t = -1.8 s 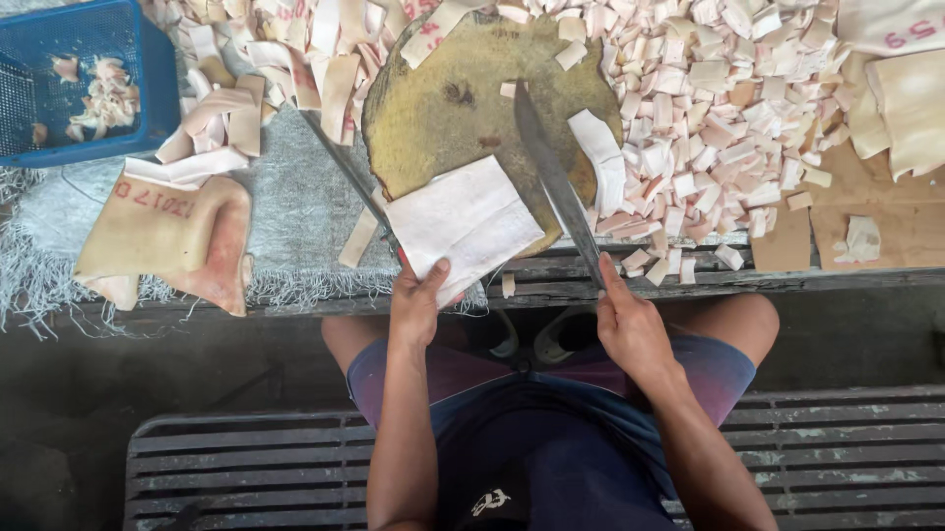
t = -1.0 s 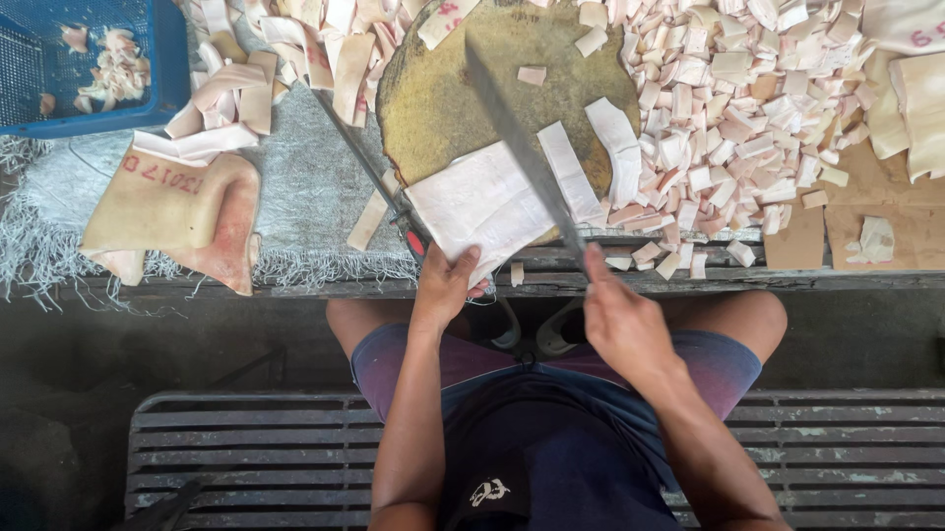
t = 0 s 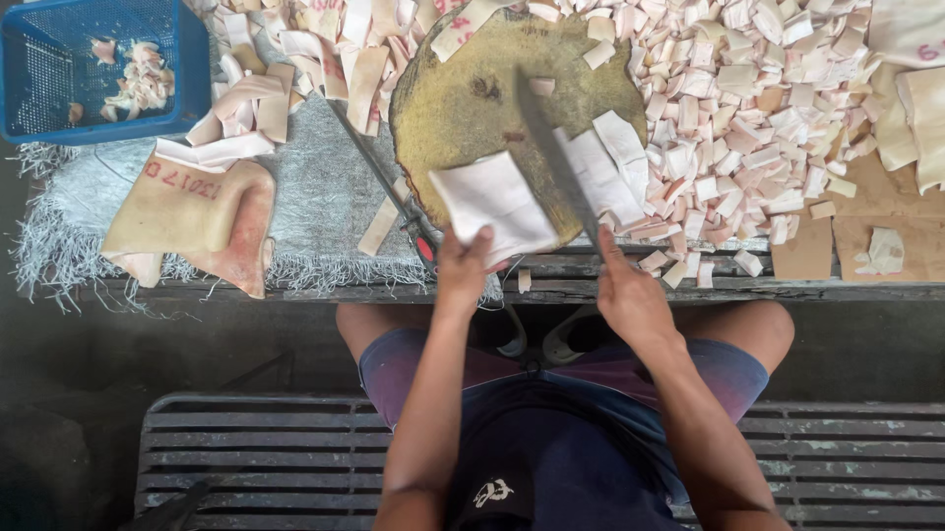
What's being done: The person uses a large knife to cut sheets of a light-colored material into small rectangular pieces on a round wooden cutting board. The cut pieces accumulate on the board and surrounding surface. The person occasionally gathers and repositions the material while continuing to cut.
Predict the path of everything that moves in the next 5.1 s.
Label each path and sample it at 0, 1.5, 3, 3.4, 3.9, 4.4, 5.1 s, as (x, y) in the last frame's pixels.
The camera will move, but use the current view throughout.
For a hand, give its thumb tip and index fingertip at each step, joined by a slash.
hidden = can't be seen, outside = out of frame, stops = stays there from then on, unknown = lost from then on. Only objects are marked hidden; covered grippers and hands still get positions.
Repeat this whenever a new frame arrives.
large machete knife: (564, 174) (555, 181) (534, 181) (659, 127) (544, 185) (588, 250) (748, 183)
white sheet of pork skin: (493, 207) (489, 207) (516, 190) (521, 192) (521, 192) (537, 198) hidden
left hand: (486, 230)/(478, 219) (484, 221)/(480, 221) (515, 225)/(501, 229) (493, 237)/(476, 242) (505, 242)/(494, 196) (535, 226)/(525, 190) (609, 233)/(709, 170)
right hand: (606, 274)/(608, 225) (600, 275)/(602, 226) (582, 289)/(583, 241) (657, 290)/(685, 245) (595, 302)/(596, 247) (630, 354)/(635, 303) (713, 281)/(746, 243)

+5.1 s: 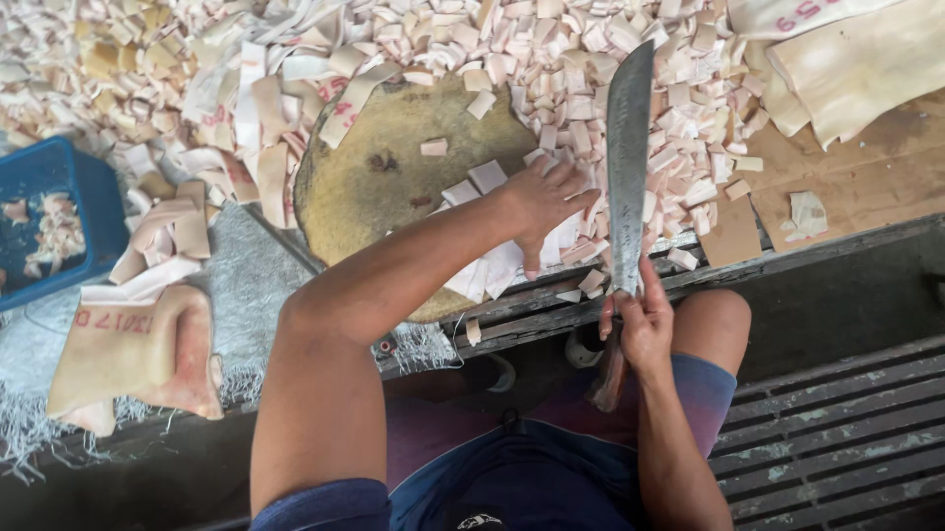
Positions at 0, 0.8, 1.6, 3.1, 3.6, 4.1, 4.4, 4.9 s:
large machete knife: (626, 199) (626, 201) (623, 203) (583, 181) (522, 233) (500, 262) (572, 197) (543, 196)
white pork skin strip: hidden hidden (453, 261) (480, 260) (470, 271) (460, 285) (462, 271) (459, 273)
left hand: (517, 273)/(590, 194) (553, 189)/(572, 182) (455, 253)/(527, 179) (486, 281)/(471, 246) (478, 287)/(460, 247) (449, 302)/(436, 272) (456, 300)/(445, 275) (460, 298)/(449, 275)
right hand: (623, 295)/(642, 252) (627, 295)/(646, 252) (627, 301)/(646, 258) (615, 332)/(634, 290) (583, 339)/(578, 291) (563, 350)/(549, 301) (600, 342)/(618, 311) (596, 348)/(603, 313)

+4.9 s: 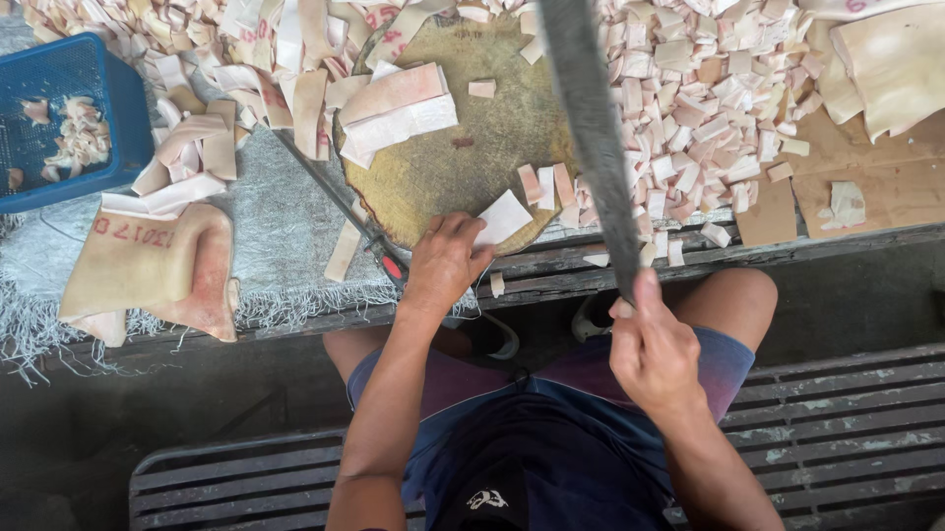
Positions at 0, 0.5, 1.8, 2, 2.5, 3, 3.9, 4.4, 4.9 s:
large machete knife: (600, 148) (560, 156) (560, 162) (500, 230) (517, 231) (600, 201) (605, 143) (563, 177) (538, 191)
white pork skin strip: (412, 122) (412, 122) (412, 122) (412, 122) (412, 122) (445, 150) (509, 211) (502, 226) (494, 223)
left hand: (489, 252)/(481, 227) (492, 253)/(484, 223) (479, 254)/(447, 217) (447, 232)/(422, 199) (392, 149)/(375, 103) (433, 163)/(432, 155) (502, 234)/(500, 205) (502, 248)/(491, 209) (475, 253)/(468, 218)
right hand: (631, 314)/(649, 275) (612, 315)/(621, 271) (595, 322)/(617, 297) (570, 336)/(566, 282) (591, 322)/(588, 280) (619, 303)/(630, 261) (641, 301)/(659, 263) (613, 310)/(619, 259) (591, 308)/(590, 253)

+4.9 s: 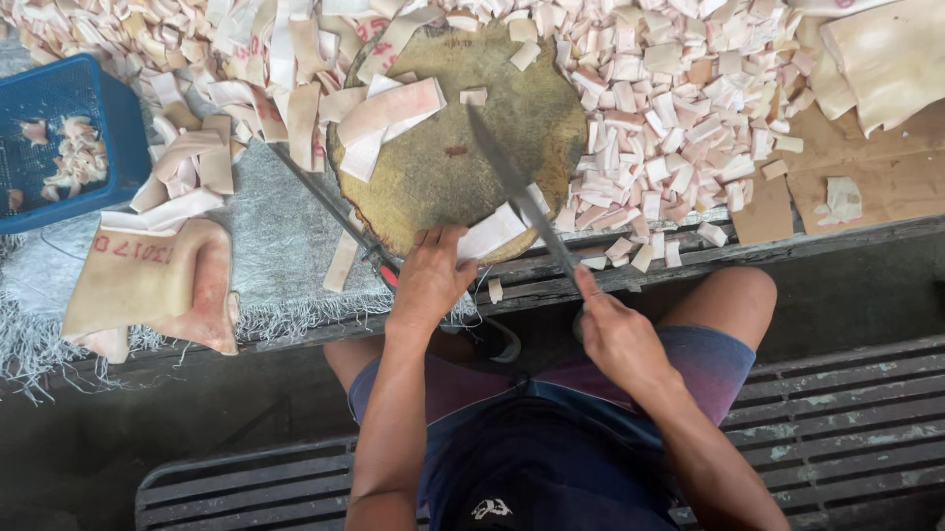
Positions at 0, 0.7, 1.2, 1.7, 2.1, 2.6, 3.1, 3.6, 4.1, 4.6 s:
large machete knife: (529, 204) (556, 163) (533, 186) (507, 216) (488, 236) (492, 269) (571, 193) (552, 209) (559, 201) (556, 215)
pink and white pork skin strip: (391, 108) (391, 108) (391, 108) (391, 108) (391, 108) (391, 108) (390, 113) (405, 111) (464, 150) (489, 218)
left hand: (470, 266)/(461, 232) (482, 264)/(471, 230) (484, 266)/(467, 229) (479, 269)/(461, 237) (458, 271)/(432, 236) (379, 198)/(360, 176) (386, 165)/(331, 132) (384, 140)/(363, 111) (436, 165)/(449, 172) (484, 216)/(474, 199)
right hand: (586, 316)/(581, 262) (611, 318)/(616, 276) (596, 325)/(595, 274) (574, 329)/(567, 281) (561, 346)/(549, 294) (569, 348)/(565, 296) (609, 296)/(616, 253) (588, 302)/(592, 260) (592, 299)/(594, 256) (593, 310)/(596, 267)

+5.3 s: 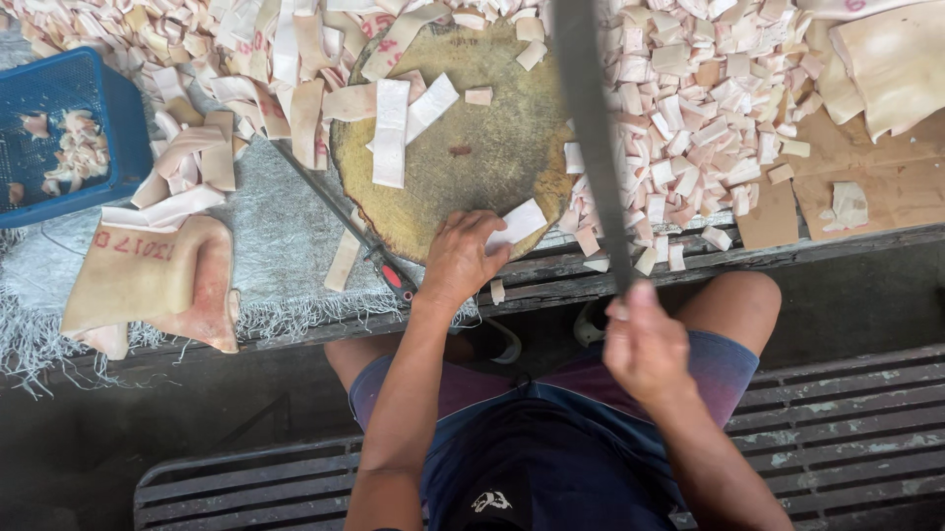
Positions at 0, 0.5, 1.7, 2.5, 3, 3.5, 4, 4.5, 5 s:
large machete knife: (594, 148) (596, 161) (504, 206) (520, 203) (515, 224) (553, 227) (590, 198) (597, 159) (535, 205)
pink and white pork skin strip: (505, 230) (487, 239) (488, 235) (477, 247) (481, 244) hidden hidden hidden hidden
wide white pork skin strip: (390, 133) (390, 133) (390, 133) (390, 133) (390, 133) (393, 136) (474, 181) (501, 214) (498, 225)
left hand: (505, 248)/(500, 229) (474, 273)/(458, 232) (476, 259)/(464, 234) (488, 258)/(465, 224) (400, 204)/(374, 187) (403, 167)/(381, 154) (451, 189)/(456, 165) (499, 239)/(494, 202) (499, 247)/(491, 210)
right hand: (620, 307)/(642, 279) (615, 316)/(643, 279) (565, 330)/(559, 281) (581, 330)/(582, 283) (574, 335)/(577, 282) (600, 315)/(614, 266) (619, 300)/(632, 253) (629, 307)/(644, 263) (589, 313)/(585, 263)

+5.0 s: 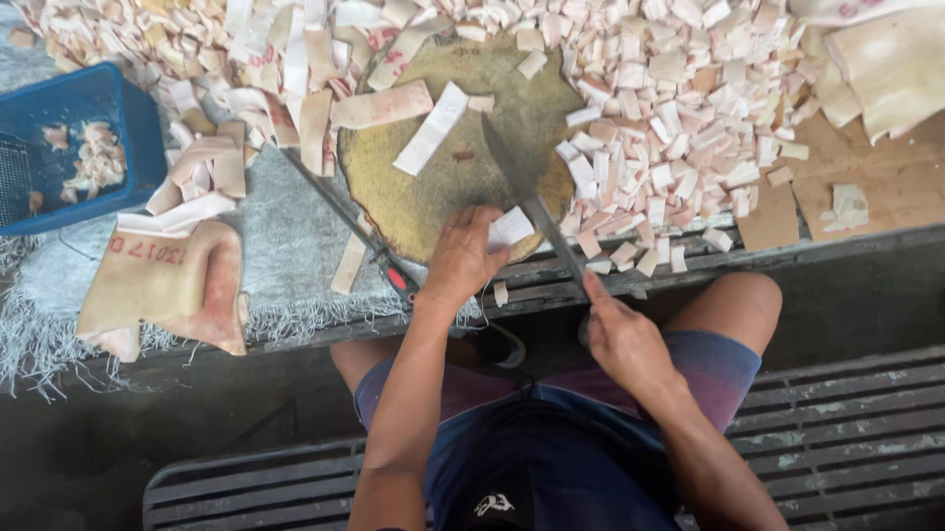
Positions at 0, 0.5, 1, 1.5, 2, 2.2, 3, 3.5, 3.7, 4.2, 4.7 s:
large machete knife: (537, 211) (521, 218) (520, 216) (590, 155) (565, 162) (547, 173) (552, 219) (566, 204) (569, 200) (583, 155) (630, 152)
narrow white pork skin strip: (431, 128) (431, 128) (431, 128) (431, 128) (431, 128) (431, 128) (438, 126) (490, 211) (487, 231) (502, 229) (493, 237)
left hand: (503, 253)/(494, 216) (473, 271)/(465, 240) (486, 266)/(475, 235) (495, 256)/(483, 225) (498, 263)/(485, 232) (503, 264)/(495, 232) (429, 161)/(410, 149) (463, 230)/(465, 207) (462, 251)/(446, 221) (494, 251)/(486, 225) (478, 266)/(464, 226)
right hand: (592, 316)/(588, 267) (582, 331)/(574, 278) (580, 329)/(573, 280) (609, 317)/(635, 281) (623, 322)/(632, 277) (595, 330)/(605, 288) (600, 315)/(601, 269) (608, 298)/(610, 250) (611, 300)/(612, 252) (620, 311)/(634, 277) (643, 310)/(668, 272)

